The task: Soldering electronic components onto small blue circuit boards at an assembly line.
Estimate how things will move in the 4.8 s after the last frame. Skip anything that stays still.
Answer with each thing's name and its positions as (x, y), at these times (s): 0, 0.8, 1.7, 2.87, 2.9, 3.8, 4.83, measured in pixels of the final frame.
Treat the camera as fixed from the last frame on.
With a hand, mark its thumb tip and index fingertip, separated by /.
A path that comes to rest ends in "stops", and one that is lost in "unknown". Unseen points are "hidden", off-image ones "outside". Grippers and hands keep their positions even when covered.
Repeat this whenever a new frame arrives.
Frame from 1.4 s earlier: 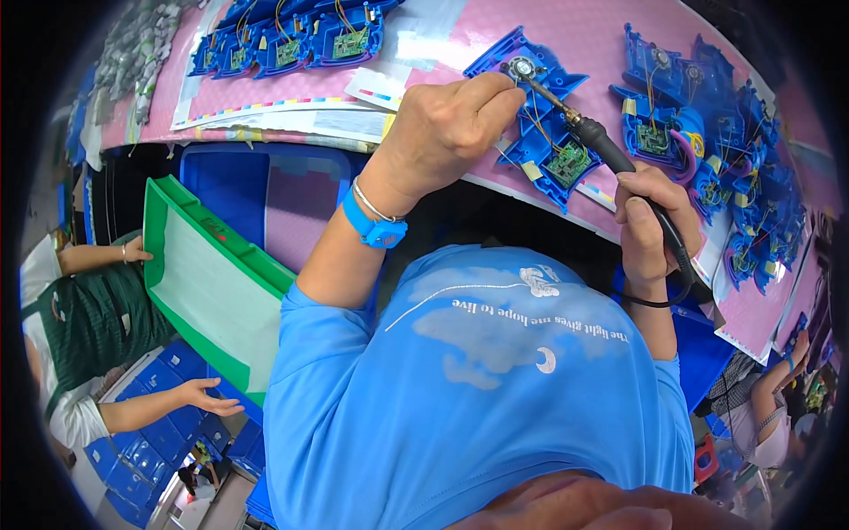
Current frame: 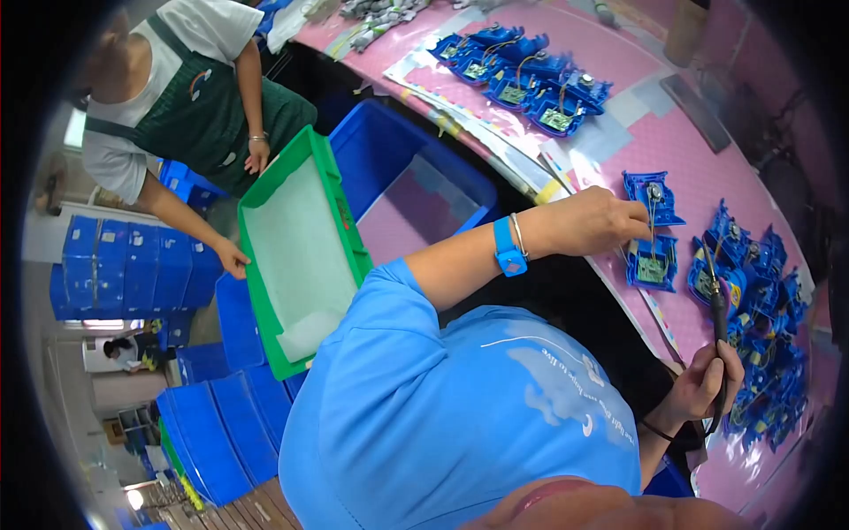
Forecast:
black soldering iron: (719, 315) (737, 333) (712, 329) (678, 315) (677, 314) (681, 313) (673, 299)
blue toy housing with circuit board and speaker: (650, 232) (558, 106) (549, 101) stops
thin solder wire: hidden hidden (632, 275) (649, 230) (650, 230) (652, 228) (647, 223)
left hand: (623, 247)/(646, 242) (562, 121)/(586, 125) (607, 277)/(619, 253) (632, 229)/(644, 207) (633, 230)/(645, 207) (631, 229)/(643, 208) (626, 223)/(638, 199)
right hand: (715, 362)/(721, 342) (713, 348)/(727, 335) (669, 342)/(695, 344) (666, 356)/(675, 339) (666, 356)/(674, 339) (671, 358)/(679, 341) (668, 337)/(674, 320)

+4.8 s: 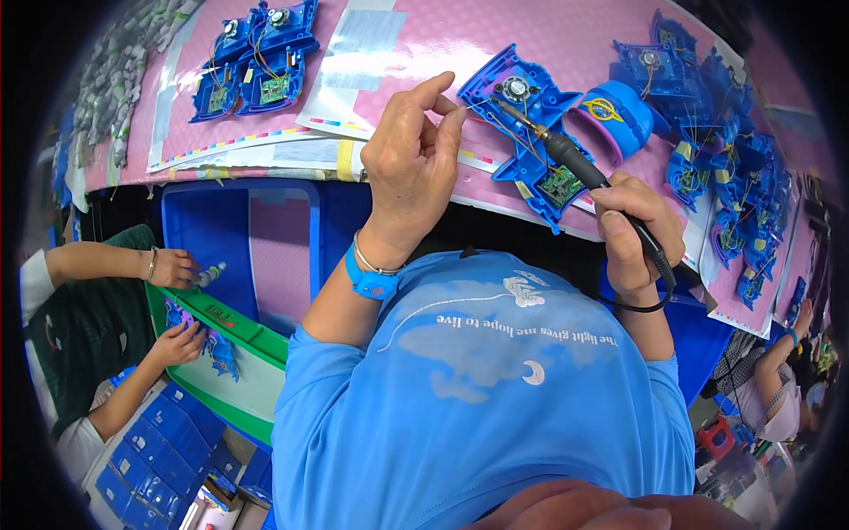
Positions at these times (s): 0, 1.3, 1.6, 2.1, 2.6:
thin solder wire: (472, 106) (485, 175) stops
left hand: (460, 111)/(452, 75) (463, 146)/(486, 125) (471, 134)/(486, 121) stops

